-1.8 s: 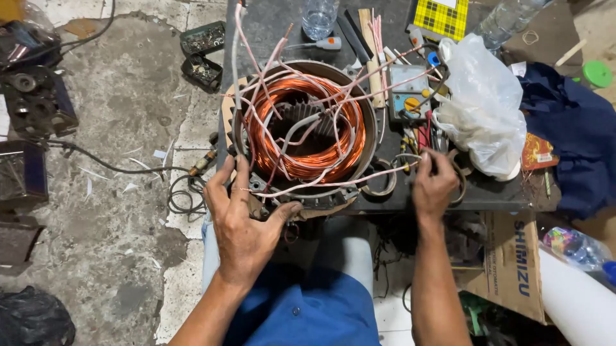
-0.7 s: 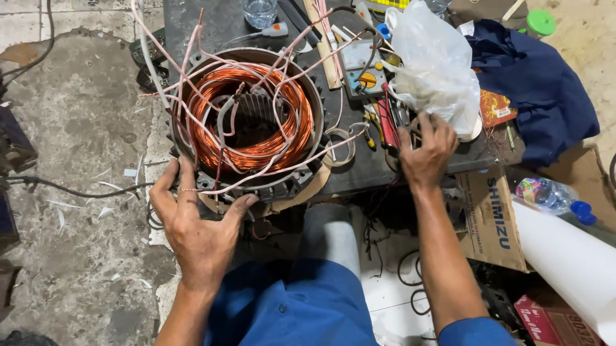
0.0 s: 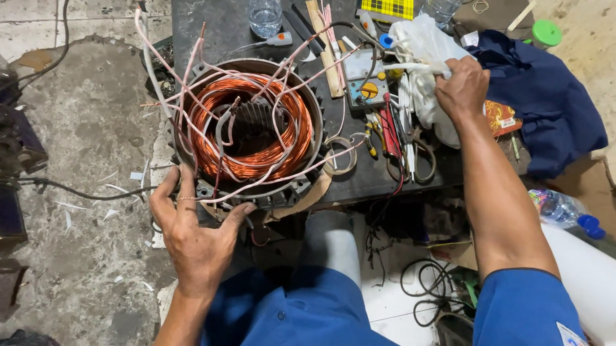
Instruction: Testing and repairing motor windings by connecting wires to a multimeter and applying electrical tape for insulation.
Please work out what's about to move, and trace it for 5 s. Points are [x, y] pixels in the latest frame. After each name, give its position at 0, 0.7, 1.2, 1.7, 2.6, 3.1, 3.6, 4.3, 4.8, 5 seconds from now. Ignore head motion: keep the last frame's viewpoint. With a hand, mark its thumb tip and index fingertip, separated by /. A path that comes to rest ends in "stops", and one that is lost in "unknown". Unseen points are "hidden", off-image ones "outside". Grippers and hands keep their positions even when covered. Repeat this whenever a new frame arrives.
white plastic bag: [433, 62] [443, 70] [440, 69] [440, 66] [442, 58] [455, 68] [461, 91] stops
right hand: [443, 74]/[443, 74] [434, 85]/[428, 85] [396, 119]/[398, 99] [415, 102]/[413, 89] [452, 81]/[457, 75] [429, 96]/[440, 68] [412, 135]/[419, 122] [434, 143]/[429, 126] [453, 159]/[437, 139] [445, 156]/[437, 136]

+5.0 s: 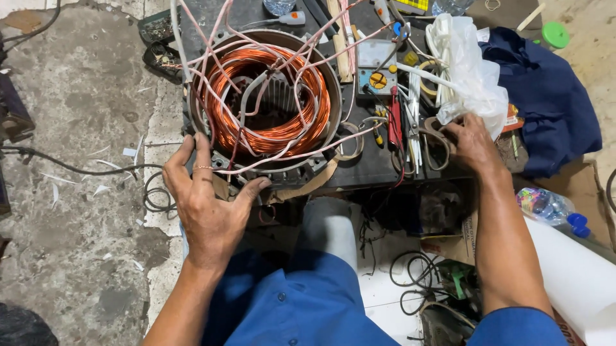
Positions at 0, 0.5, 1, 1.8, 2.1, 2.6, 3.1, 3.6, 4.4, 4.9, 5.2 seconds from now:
brown tape roll: hidden [422, 123] hidden hidden hidden [344, 146] stops
long pink-sleeved lead wire: [324, 148] [324, 148] [324, 148] [324, 148] [324, 148] [324, 148] [324, 148] [335, 144] [304, 189] [305, 192] [298, 184]
left hand: [269, 181]/[200, 134] [269, 179]/[200, 132] [267, 179]/[196, 134] [231, 171]/[225, 153] [269, 174]/[276, 158] [304, 179]/[306, 171] [313, 197]/[317, 194] [287, 191]/[268, 160] [299, 181]/[281, 166] [172, 133]/[178, 109] outside
right hand: [449, 148]/[443, 128] [430, 138]/[431, 127] [361, 162]/[352, 139] [324, 192]/[326, 178] [308, 192]/[307, 179] [323, 170]/[318, 169] [335, 188]/[331, 192] [375, 135]/[383, 108] [367, 167]/[354, 172] [372, 204]/[377, 155] [374, 195]/[389, 151]

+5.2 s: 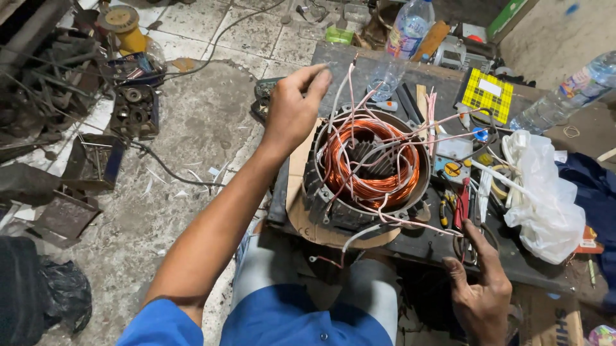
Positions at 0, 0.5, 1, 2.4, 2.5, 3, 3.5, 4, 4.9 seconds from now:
white-sleeved lead wire pair: [371, 155] [371, 155] [371, 155] [396, 188] [395, 186] [374, 196] [349, 208] [349, 206] [348, 203]
left hand: [328, 75]/[327, 66] [388, 77]/[371, 88] [362, 69]/[353, 86] [377, 161]/[392, 165] [363, 153]/[396, 166] [365, 168]/[387, 168] [357, 192]/[371, 188] [352, 216]/[372, 197] [333, 192]/[351, 176]
right hand: [449, 257]/[468, 223] [456, 251]/[471, 228] [429, 187]/[451, 154] [410, 208]/[412, 203] [407, 205]/[413, 198] [374, 216]/[374, 216] [338, 236]/[339, 237] [319, 237]/[324, 237] [484, 223]/[500, 212]

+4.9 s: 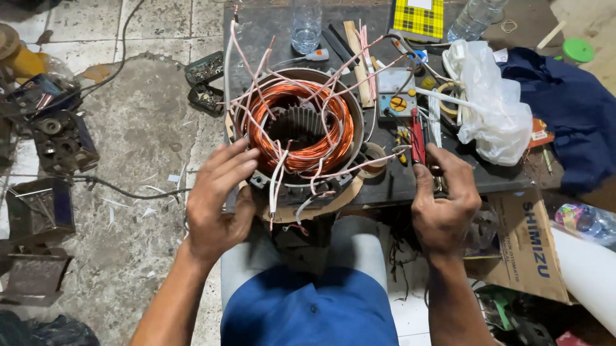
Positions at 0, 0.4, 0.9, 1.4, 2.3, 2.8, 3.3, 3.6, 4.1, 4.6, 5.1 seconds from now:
long pink-sleeved lead wire: [361, 165] [365, 168] [373, 182] [375, 155] [375, 155] [375, 155] [375, 155] [375, 155] [361, 163] [341, 173] [358, 168]
white-sleeved lead wire pair: [275, 187] [275, 187] [275, 187] [275, 187] [275, 187] [275, 187] [275, 187] [275, 187] [257, 176] [262, 184] [270, 201]
left hand: [250, 183]/[259, 161] [379, 267]/[391, 253] [374, 185]/[383, 177] [381, 174]/[365, 140] [379, 164]/[349, 127] [378, 159]/[353, 127] [396, 209]/[402, 185] [305, 252]/[286, 257] [245, 191]/[239, 184] [265, 211]/[265, 205] [236, 212]/[240, 207]
right hand: [420, 161]/[433, 144] [400, 160]/[401, 151] [401, 182]/[401, 178] [422, 98]/[426, 84] [332, 70]/[328, 69] [336, 60]/[335, 67] [366, 77]/[358, 77] [408, 141]/[403, 125] [399, 161]/[399, 147] [361, 167]/[361, 160] [423, 124]/[425, 117]

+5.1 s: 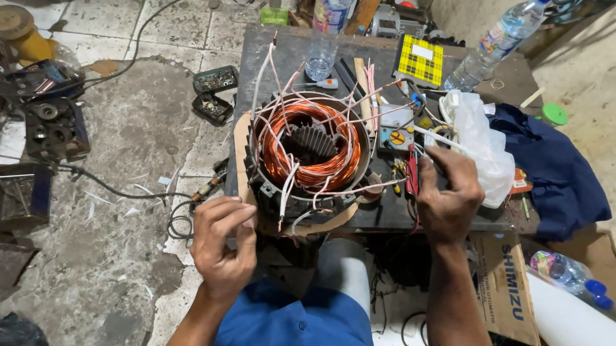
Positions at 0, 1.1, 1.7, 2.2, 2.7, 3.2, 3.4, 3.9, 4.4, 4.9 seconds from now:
left hand: [247, 214]/[253, 209] [361, 152]/[368, 154] [359, 156]/[364, 163] [359, 161]/[360, 162] [368, 121]/[372, 119] [361, 128]/[357, 136] [359, 131]/[358, 138] [360, 130]/[356, 135] [361, 126]/[349, 131] [352, 119]/[358, 131]
right hand: [424, 156]/[427, 150] [405, 158]/[392, 150] [396, 165]/[389, 161] [400, 159]/[393, 147] [407, 114]/[399, 105] [394, 141]/[387, 143] [401, 148]/[393, 131] [405, 140]/[399, 135] [406, 146]/[403, 132] [400, 147]/[397, 142]

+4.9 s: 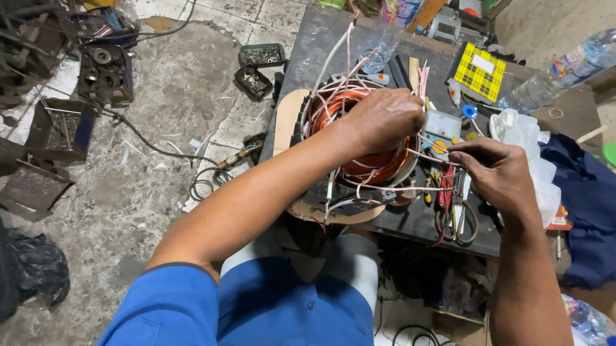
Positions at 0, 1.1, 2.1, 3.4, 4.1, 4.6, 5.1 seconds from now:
left hand: [408, 117]/[410, 131] [356, 45]/[349, 63] [369, 82]/[357, 66] [299, 82]/[302, 91] [377, 61]/[371, 63] [356, 56]/[356, 59] [361, 114]/[368, 111]
right hand: [452, 155]/[450, 150] [432, 165]/[434, 151] [357, 110]/[363, 119] [359, 139]/[358, 128] [351, 161]/[356, 153] [353, 159]/[358, 149] [355, 159]/[355, 147]

